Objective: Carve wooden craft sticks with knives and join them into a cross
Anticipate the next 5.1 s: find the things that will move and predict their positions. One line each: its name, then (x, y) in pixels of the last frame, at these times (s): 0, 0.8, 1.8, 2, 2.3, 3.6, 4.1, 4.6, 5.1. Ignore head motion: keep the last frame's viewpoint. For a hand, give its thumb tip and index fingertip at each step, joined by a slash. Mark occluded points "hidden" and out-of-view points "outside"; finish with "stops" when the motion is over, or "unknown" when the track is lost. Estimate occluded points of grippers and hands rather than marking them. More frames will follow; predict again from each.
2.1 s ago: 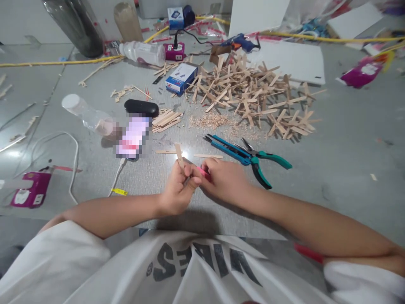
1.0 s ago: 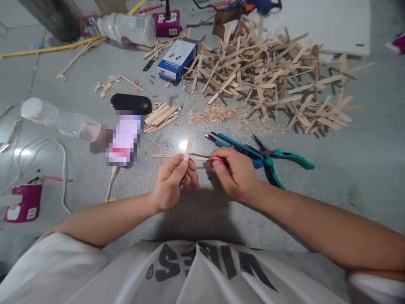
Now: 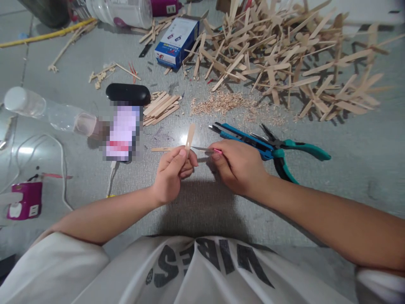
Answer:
wooden craft stick with a carved slot: (189, 144) (191, 147) (181, 143) (183, 146) (187, 147) (200, 172) (214, 198) (213, 186) (236, 239)
pink-handled knife: (212, 150) (215, 158) (209, 152) (206, 149) (202, 154) stops
blue utility knife: (243, 139) (243, 139) (243, 139) (243, 139) (239, 139) (229, 152) (232, 143) (232, 143) (214, 164)
left hand: (192, 146)/(192, 167) (192, 149)/(187, 159) (188, 148)/(185, 156) (188, 149)/(185, 157) (196, 153)/(189, 158) (198, 178)/(199, 183) (213, 199)/(213, 204) (210, 192)/(210, 197) (226, 236)/(226, 237)
right hand: (211, 154)/(207, 156) (217, 162)/(208, 160) (213, 154)/(205, 147) (207, 155)/(204, 140) (224, 138)/(225, 130) (227, 154)/(220, 149) (215, 147)/(229, 150) (213, 146)/(233, 154) (212, 160)/(206, 157)

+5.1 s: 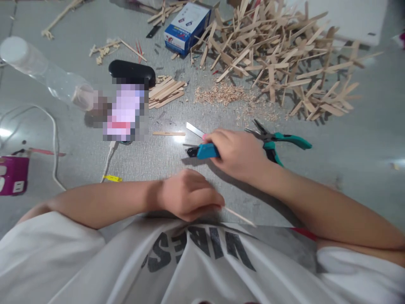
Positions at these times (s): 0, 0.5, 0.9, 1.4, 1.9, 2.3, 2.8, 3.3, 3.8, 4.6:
wooden craft stick with a carved slot: (232, 211) (202, 138) (204, 138) (204, 139) (206, 141) (207, 146) (207, 145) (207, 145) (206, 151) (207, 147)
blue utility knife: (212, 151) (238, 146) (225, 148) (224, 150) (226, 150) (226, 154) (227, 152) (227, 152) (226, 157) (227, 153)
left hand: (222, 209)/(222, 210) (205, 143)/(198, 151) (203, 139)/(196, 150) (204, 141)/(197, 150) (213, 145)/(195, 152) (212, 148)/(197, 156) (211, 147)/(198, 153) (212, 147)/(197, 154) (217, 158)/(195, 160) (214, 150)/(198, 156)
right hand: (210, 147)/(205, 144) (216, 143)/(219, 135) (207, 162)/(213, 140) (207, 165)/(208, 141) (216, 163)/(209, 138) (219, 168)/(211, 147) (217, 167)/(214, 148) (218, 165)/(219, 153) (213, 170)/(218, 158) (218, 166)/(221, 156)

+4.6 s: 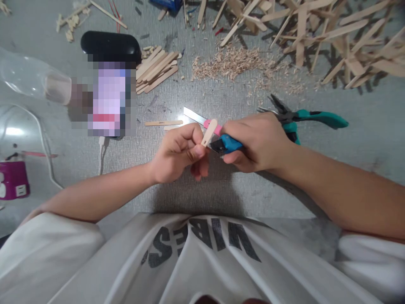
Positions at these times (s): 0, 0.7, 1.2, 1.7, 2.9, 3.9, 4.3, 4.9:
wooden craft stick with a carved slot: (206, 139) (202, 136) (205, 131) (205, 131) (205, 138) (208, 136) (210, 146) (203, 137)
left hand: (215, 144)/(197, 150) (215, 144)/(193, 147) (211, 134)/(196, 145) (211, 139)/(194, 145) (212, 150)/(193, 152) (219, 142)/(199, 163) (217, 155)/(199, 175) (209, 141)/(195, 166)
right hand: (221, 162)/(226, 145) (214, 156)/(215, 133) (220, 155)/(224, 135) (218, 152)/(223, 137) (219, 156)/(227, 146) (220, 160)/(213, 133) (223, 168)/(221, 148) (211, 156)/(211, 132)

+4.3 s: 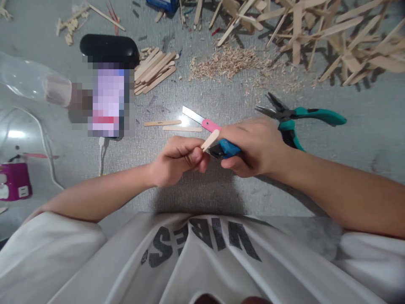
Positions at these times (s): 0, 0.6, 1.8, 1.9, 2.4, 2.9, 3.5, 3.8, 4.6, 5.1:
wooden craft stick with a carved slot: (207, 144) (200, 136) (202, 131) (202, 131) (204, 133) (200, 135) (197, 126) (197, 127) (200, 139) (198, 134)
blue utility knife: (232, 149) (226, 148) (229, 137) (229, 137) (230, 138) (226, 144) (226, 136) (227, 137) (227, 146) (225, 143)
left hand: (214, 154)/(197, 174) (206, 140)/(193, 165) (210, 137)/(201, 154) (209, 137)/(202, 155) (209, 137)/(201, 157) (211, 145)/(193, 164) (204, 131)/(192, 154) (204, 130)/(193, 153) (202, 147)/(193, 166) (203, 142)/(193, 164)
right hand: (220, 167)/(220, 147) (209, 155)/(209, 132) (210, 153)/(218, 134) (207, 153)/(218, 134) (214, 155)/(217, 134) (209, 160)/(208, 129) (204, 153)/(210, 127) (207, 154)/(209, 129) (208, 160)/(212, 145) (202, 160)/(211, 134)

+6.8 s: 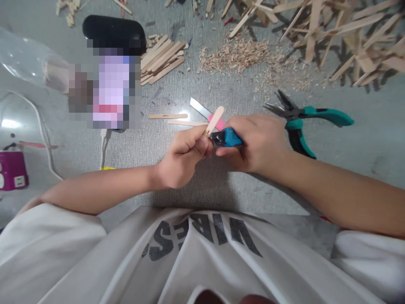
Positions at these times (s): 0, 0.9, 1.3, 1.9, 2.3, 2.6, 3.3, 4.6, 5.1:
blue utility knife: (234, 138) (232, 133) (236, 134) (236, 133) (240, 130) (240, 130) (240, 130) (239, 138) (238, 135)
left hand: (219, 133)/(199, 158) (211, 124)/(198, 153) (211, 135)/(204, 144) (221, 136)/(206, 145) (220, 134)/(211, 132) (219, 130)/(211, 131) (216, 130)/(211, 132) (222, 148)/(212, 157) (214, 133)/(211, 143)
right hand: (213, 155)/(217, 130) (208, 151)/(221, 126) (216, 156)/(225, 132) (220, 155)/(225, 133) (221, 149)/(222, 131) (220, 150)/(222, 131) (222, 149)/(223, 131) (224, 158)/(230, 141) (224, 156)/(225, 134)

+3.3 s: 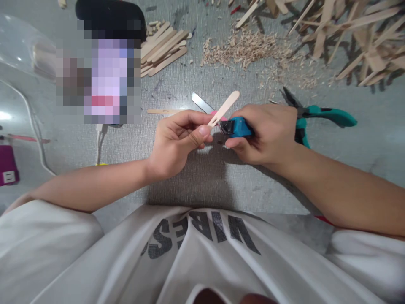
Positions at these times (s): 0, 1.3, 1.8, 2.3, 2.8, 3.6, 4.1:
wooden craft stick with a carved slot: (216, 117) (219, 130) (210, 118) (214, 119) (213, 119) (217, 124) (213, 118)
blue utility knife: (242, 127) (241, 136) (240, 133) stops
left hand: (220, 127)/(212, 129) (224, 146)/(213, 155) (217, 131)/(212, 141) (224, 134)/(215, 142) (220, 126)/(212, 140) (223, 141)/(211, 150) (221, 133)/(211, 145)
right hand: (224, 148)/(224, 128) (226, 157)/(231, 139) (226, 155)/(226, 132) (224, 148)/(229, 130) (224, 146)/(228, 128) (225, 151)/(234, 137) (223, 147)/(227, 130)

